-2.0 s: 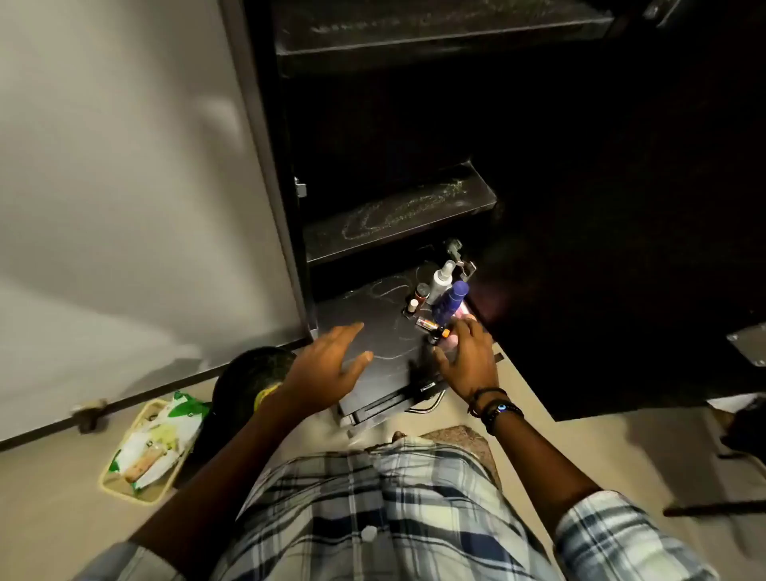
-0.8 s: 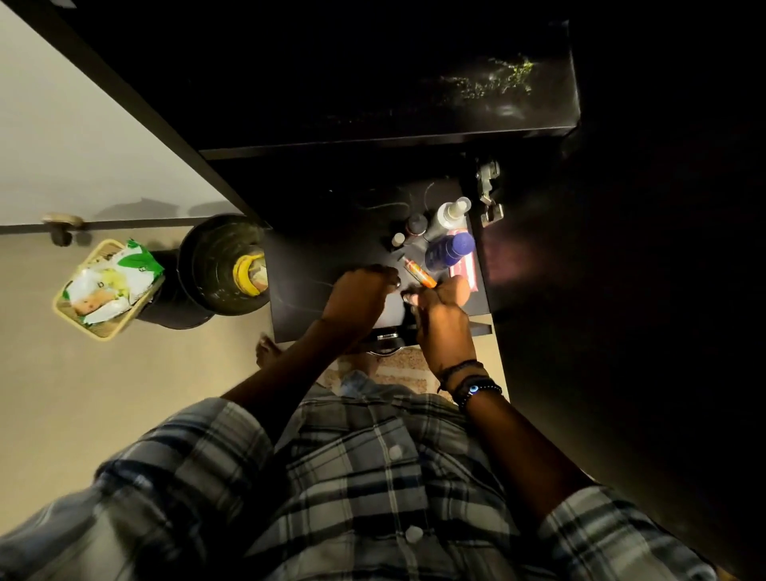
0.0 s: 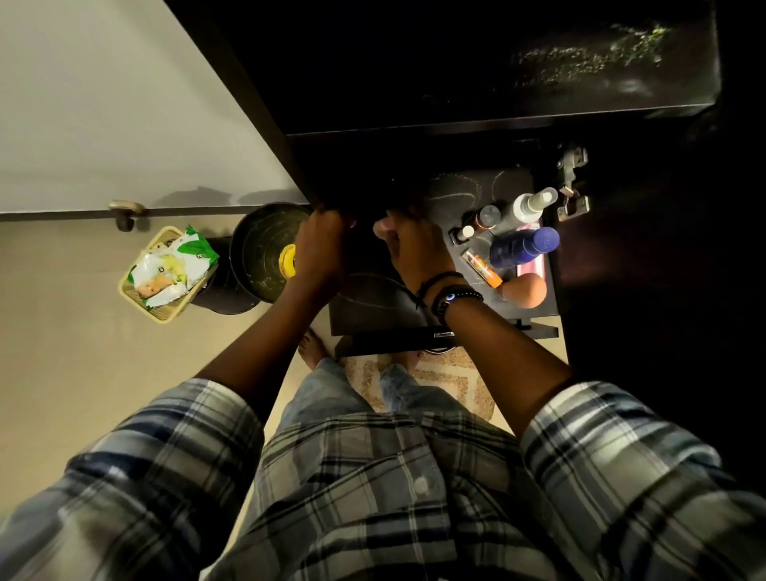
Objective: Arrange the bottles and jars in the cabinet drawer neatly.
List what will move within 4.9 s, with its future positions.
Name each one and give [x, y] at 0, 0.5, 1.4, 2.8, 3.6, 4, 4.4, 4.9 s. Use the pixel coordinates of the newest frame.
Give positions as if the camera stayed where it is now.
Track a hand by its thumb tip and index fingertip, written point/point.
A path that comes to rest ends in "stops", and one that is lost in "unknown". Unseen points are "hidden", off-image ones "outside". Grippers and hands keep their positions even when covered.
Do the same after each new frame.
small white-capped dark bottle: [462, 235] [448, 240] [420, 250] [341, 241] stops
brown bottle with dark cap: [482, 219] hidden hidden [388, 256] stops
orange lip balm tube: [482, 268] [482, 268] [482, 268] [482, 268] [498, 281] [421, 307] [342, 282] [354, 284]
peach makeup sponge: [523, 290] [523, 290] [523, 290] [523, 290] [519, 293] [467, 299] [382, 294] [369, 295]
left hand: [347, 224]/[353, 219] [414, 235]/[420, 213] [427, 253]/[418, 241] [352, 277]/[342, 252] [481, 272]/[492, 265] [420, 317]/[418, 299] [348, 289]/[332, 289] [343, 297]/[335, 283]
right hand: [389, 231]/[389, 236] [483, 232]/[476, 205] [484, 236]/[480, 220] [389, 264]/[382, 229] [530, 304]/[522, 274] [482, 308]/[473, 277] [400, 304]/[386, 271] [378, 299]/[375, 266]

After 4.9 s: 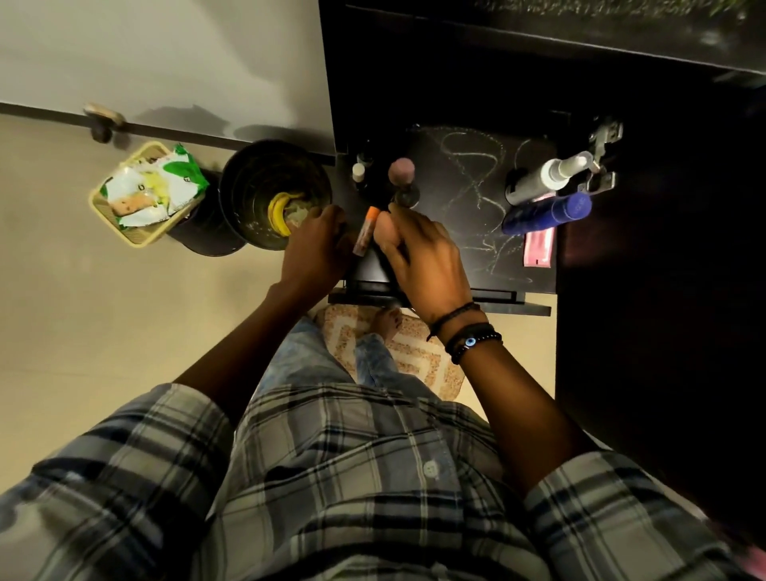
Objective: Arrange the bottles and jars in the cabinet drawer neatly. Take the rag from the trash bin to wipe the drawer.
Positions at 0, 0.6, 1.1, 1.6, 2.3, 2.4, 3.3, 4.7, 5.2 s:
white spray bottle: [547, 178] [547, 178] [557, 183] [421, 100] [398, 109] [398, 109] [388, 109] stops
blue bottle: [546, 214] [548, 210] [547, 203] [480, 137] [423, 117] stops
flat pink bottle: [540, 246] [540, 246] [540, 246] [540, 246] [540, 246] [540, 246] [542, 207] [418, 235] [418, 235]
left hand: [350, 236]/[344, 221] [529, 180]/[529, 153] [567, 181]/[587, 155] [419, 87]/[425, 81] [389, 107]/[392, 92] [388, 117]/[390, 97] [439, 221]/[475, 168] [250, 239]/[240, 201] [91, 234]/[84, 218]
right hand: [391, 240]/[394, 205] [549, 217]/[580, 186] [556, 210]/[573, 183] [486, 148]/[496, 109] [428, 104]/[432, 73] [428, 104]/[433, 71] [530, 248]/[542, 221] [263, 192]/[254, 153] [139, 217]/[134, 190]

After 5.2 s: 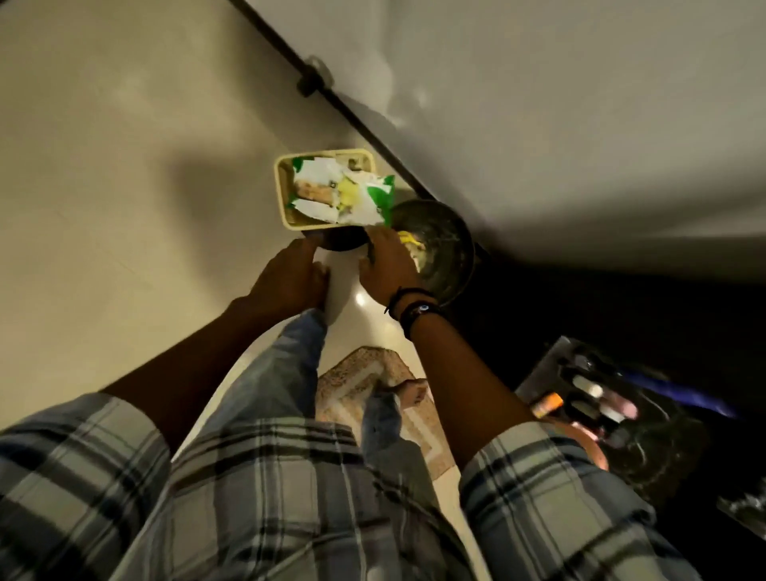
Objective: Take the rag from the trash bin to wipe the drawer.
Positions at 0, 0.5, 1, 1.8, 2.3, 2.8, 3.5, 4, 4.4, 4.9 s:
yellow rag: [347, 194] [346, 186] [337, 183] [511, 395] [653, 552] [674, 496] [699, 409] [709, 430] [660, 458] [667, 437]
left hand: [325, 262]/[320, 234] [315, 227]/[316, 204] [318, 226]/[313, 203] [508, 425]/[509, 410] [654, 567]/[661, 548] outside [734, 554]/outside [693, 529]/outside outside outside
right hand: [364, 262]/[370, 228] [335, 213]/[341, 193] [341, 186]/[350, 175] [513, 414]/[542, 359] [642, 555]/[656, 535] [684, 520]/[688, 500] [681, 430]/[682, 408] [676, 449]/[700, 426] [634, 484]/[650, 452] [637, 462]/[664, 431]

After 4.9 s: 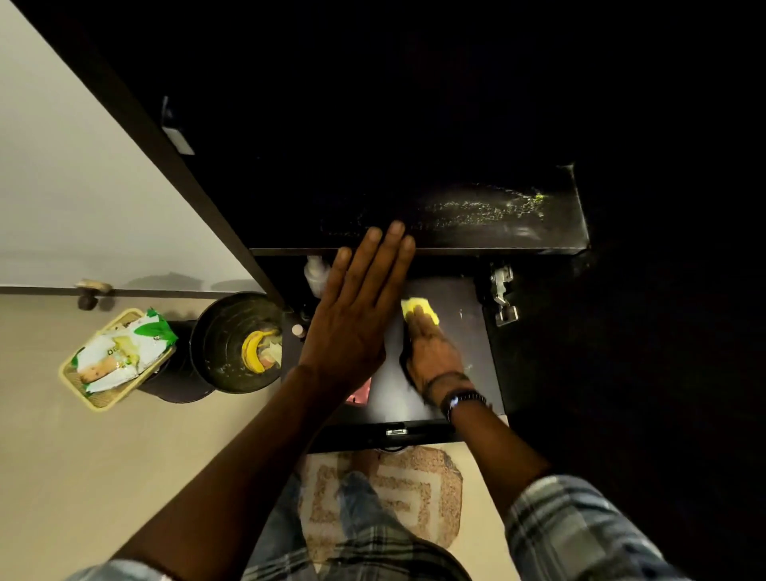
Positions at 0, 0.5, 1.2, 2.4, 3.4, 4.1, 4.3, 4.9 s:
yellow rag: [418, 310] [457, 289] [397, 390] [405, 360] [426, 272] [446, 360] [481, 357] [404, 289]
left hand: [369, 313]/[405, 238] [359, 317]/[405, 239] [356, 314]/[401, 241] [357, 306]/[401, 240] [359, 294]/[403, 238] [354, 340]/[387, 266] [341, 434]/[374, 365] [347, 448]/[363, 393]
right hand: [415, 346]/[414, 308] [450, 322]/[451, 297] [408, 431]/[393, 400] [404, 411]/[396, 368] [411, 311]/[418, 278] [433, 409]/[444, 358] [463, 400]/[480, 356] [404, 322]/[407, 287]

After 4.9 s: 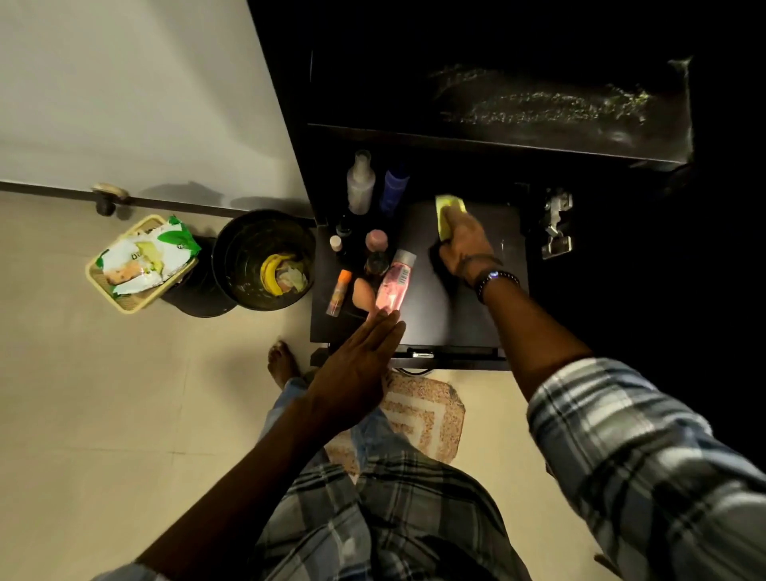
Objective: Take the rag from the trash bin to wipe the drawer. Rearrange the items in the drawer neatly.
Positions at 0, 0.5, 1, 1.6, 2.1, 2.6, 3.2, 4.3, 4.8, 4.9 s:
yellow rag: [448, 212] [506, 211] [489, 312] [433, 337] [401, 342] [310, 331] [272, 226] [423, 203] [439, 216] [431, 218]
left hand: [384, 361]/[404, 310] [391, 359]/[412, 299] [391, 373]/[408, 316] [370, 386]/[380, 335] [305, 420]/[319, 367] [244, 353]/[249, 321] [223, 292]/[239, 257] [357, 239]/[363, 204] [334, 260]/[348, 231] [336, 255]/[349, 225]
right hand: [444, 247]/[450, 210] [496, 242]/[506, 208] [479, 342]/[486, 315] [442, 367]/[431, 336] [391, 348]/[396, 341] [297, 346]/[302, 348] [267, 232]/[270, 207] [371, 208]/[378, 187] [428, 232]/[452, 212] [433, 231]/[443, 210]

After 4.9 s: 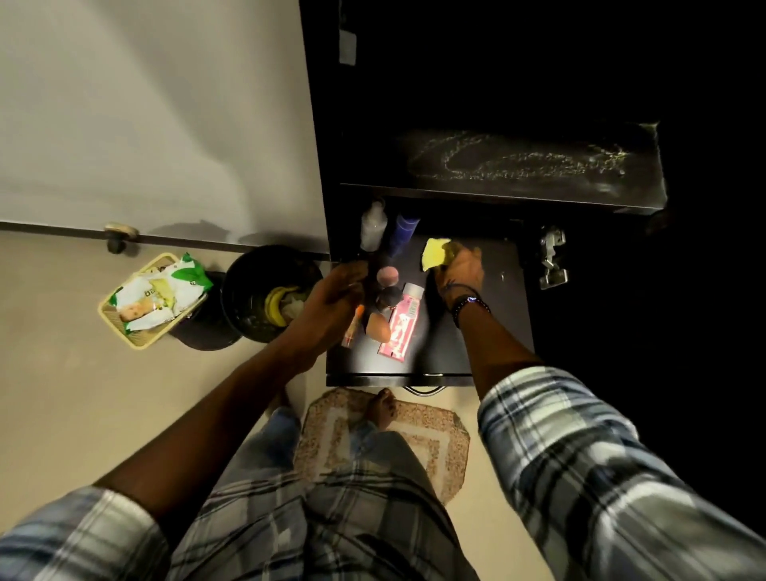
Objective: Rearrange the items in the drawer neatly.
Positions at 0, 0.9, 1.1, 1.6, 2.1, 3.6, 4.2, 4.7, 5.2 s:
brown bottle with dark cap: [387, 298] [387, 298] [387, 298] [387, 298] [387, 298] [465, 293] [510, 294] [509, 299] [506, 299]
peach makeup sponge: [378, 327] [378, 327] [378, 327] hidden hidden [530, 271] stops
flat pink bottle: [402, 322] [402, 322] [402, 322] [404, 318] [503, 334] [519, 339] stops
yellow rag: [436, 253] [472, 119] stops
left hand: [357, 292]/[368, 264] [375, 288]/[386, 260] [382, 300]/[384, 269] [401, 310]/[397, 310] [395, 330]/[396, 329] [477, 297]/[461, 302] [513, 295]/[506, 292] [493, 304]/[484, 297] [373, 329]/[356, 317]
right hand: [438, 265]/[447, 246] [463, 146]/[485, 127] [473, 232]/[486, 225] [389, 324]/[414, 326] [499, 340]/[509, 345] [530, 275]/[538, 277] [544, 290]/[550, 266] [534, 308]/[533, 295] [409, 292]/[417, 273]

